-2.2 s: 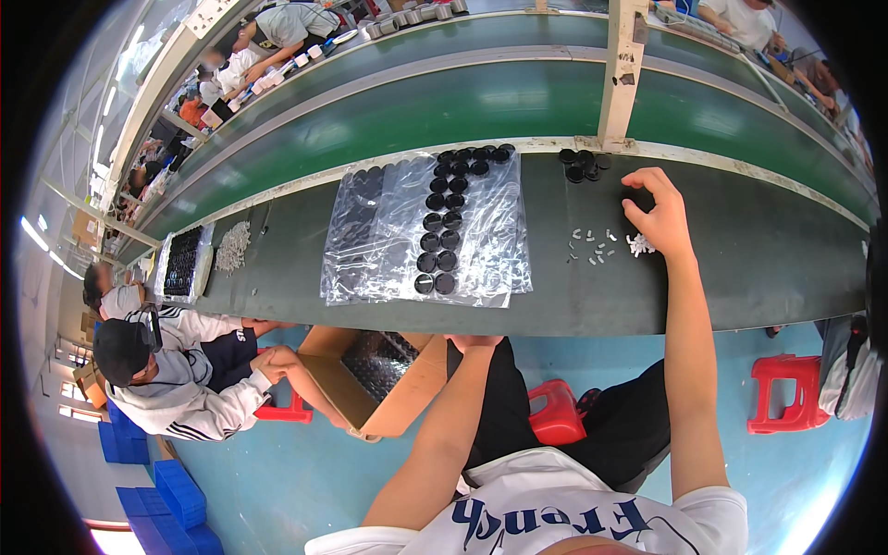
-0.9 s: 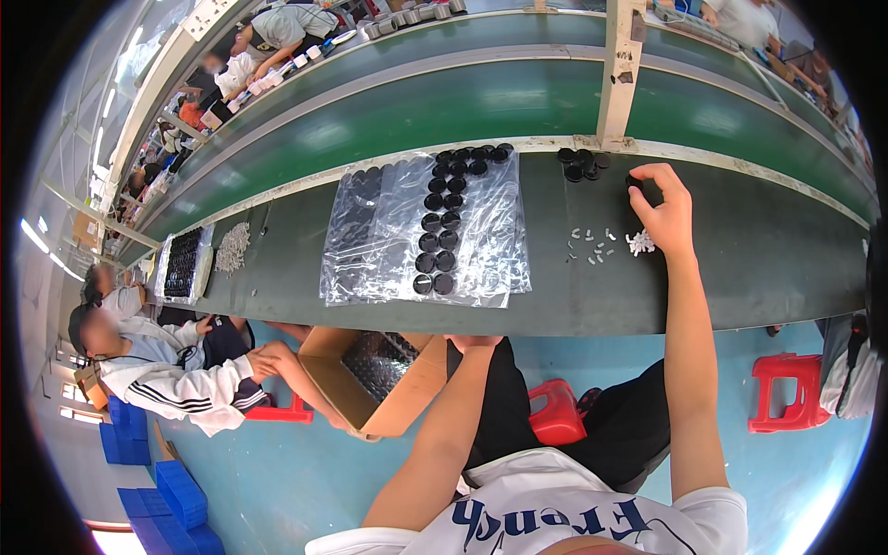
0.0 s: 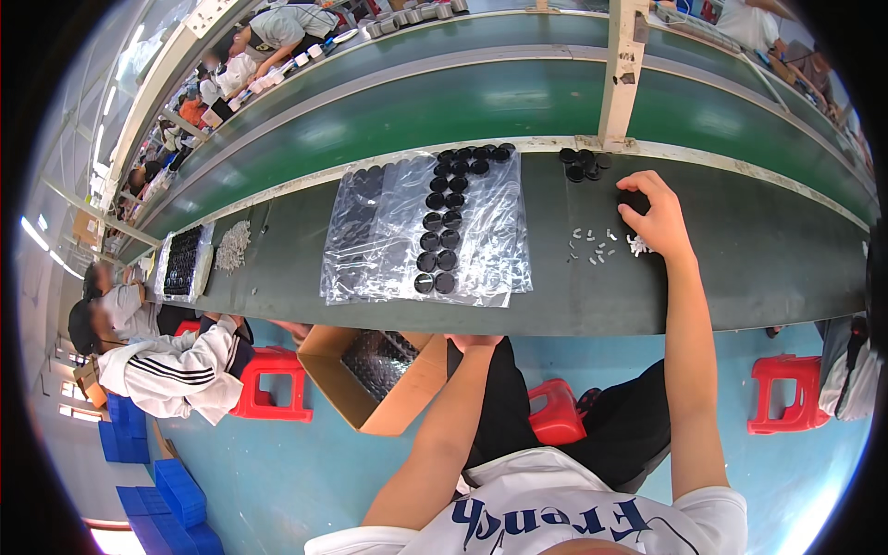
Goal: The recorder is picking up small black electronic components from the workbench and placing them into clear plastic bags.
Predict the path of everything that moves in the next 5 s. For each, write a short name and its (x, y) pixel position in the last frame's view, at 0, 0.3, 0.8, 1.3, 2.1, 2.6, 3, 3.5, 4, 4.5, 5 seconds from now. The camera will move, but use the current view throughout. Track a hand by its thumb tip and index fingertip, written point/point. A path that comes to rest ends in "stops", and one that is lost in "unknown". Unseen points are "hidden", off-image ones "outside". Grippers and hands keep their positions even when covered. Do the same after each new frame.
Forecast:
black round plastic cap: (631, 198) (634, 191) (635, 191) (635, 184) (648, 179) (643, 181) (643, 182) (642, 184) (642, 188) (636, 196) (638, 194)
right hand: (629, 205)/(628, 187) (634, 197)/(632, 181) (632, 201)/(632, 184) (639, 191)/(640, 176) (649, 180)/(654, 173) (642, 182)/(648, 174) (643, 184)/(648, 175) (644, 189)/(644, 175) (641, 193)/(640, 178) stops

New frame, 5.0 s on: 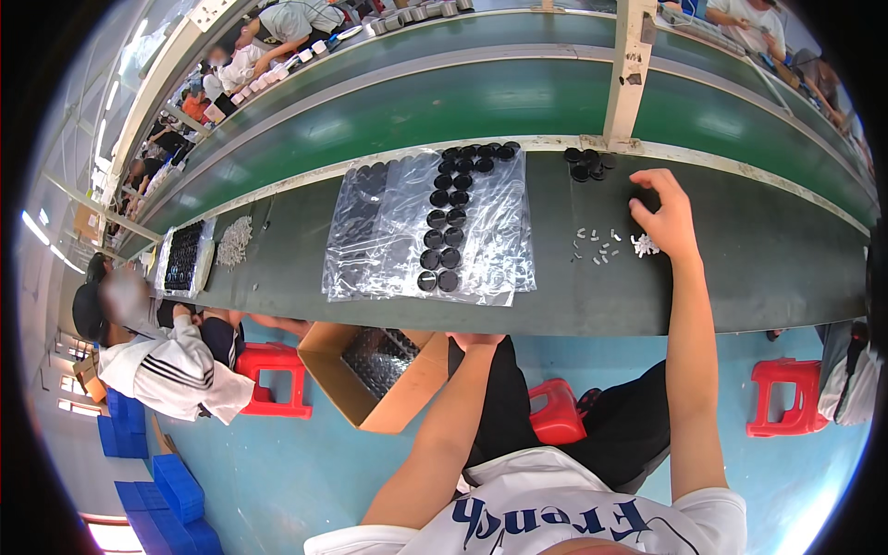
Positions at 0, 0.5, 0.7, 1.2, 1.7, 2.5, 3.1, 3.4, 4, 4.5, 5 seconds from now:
right hand: (643, 198)/(641, 180) (646, 190)/(647, 173) (636, 204)/(633, 184) (645, 190)/(645, 172) (640, 198)/(637, 178) (634, 210)/(631, 185) (642, 196)/(641, 175) (635, 203)/(633, 180) (628, 216)/(622, 190) (637, 214)/(627, 189) (639, 204)/(634, 180)

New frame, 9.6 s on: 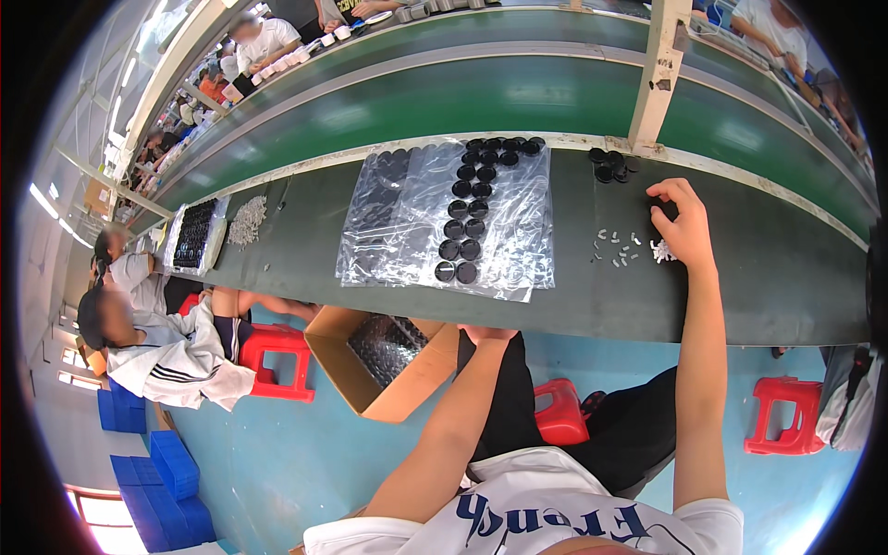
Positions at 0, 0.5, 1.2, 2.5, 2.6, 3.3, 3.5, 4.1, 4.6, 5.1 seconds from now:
black round plastic cap: (662, 207) (668, 207) (654, 203) (661, 201) (661, 201) (658, 198) (658, 201) (658, 205) (667, 211) (660, 188)
left hand: (512, 314)/(489, 296) (414, 423)/(414, 426) (405, 538)/(411, 539) (409, 422)/(404, 417) (438, 361)/(423, 344) (484, 311)/(455, 297) stops
right hand: (659, 210)/(656, 192) (660, 208)/(657, 193) (652, 205)/(648, 191) (655, 203)/(653, 187) (655, 203)/(653, 186) (657, 202)/(656, 182) (652, 202)/(656, 185) (661, 189)/(663, 185) (671, 181)/(671, 178) (660, 190)/(663, 180)

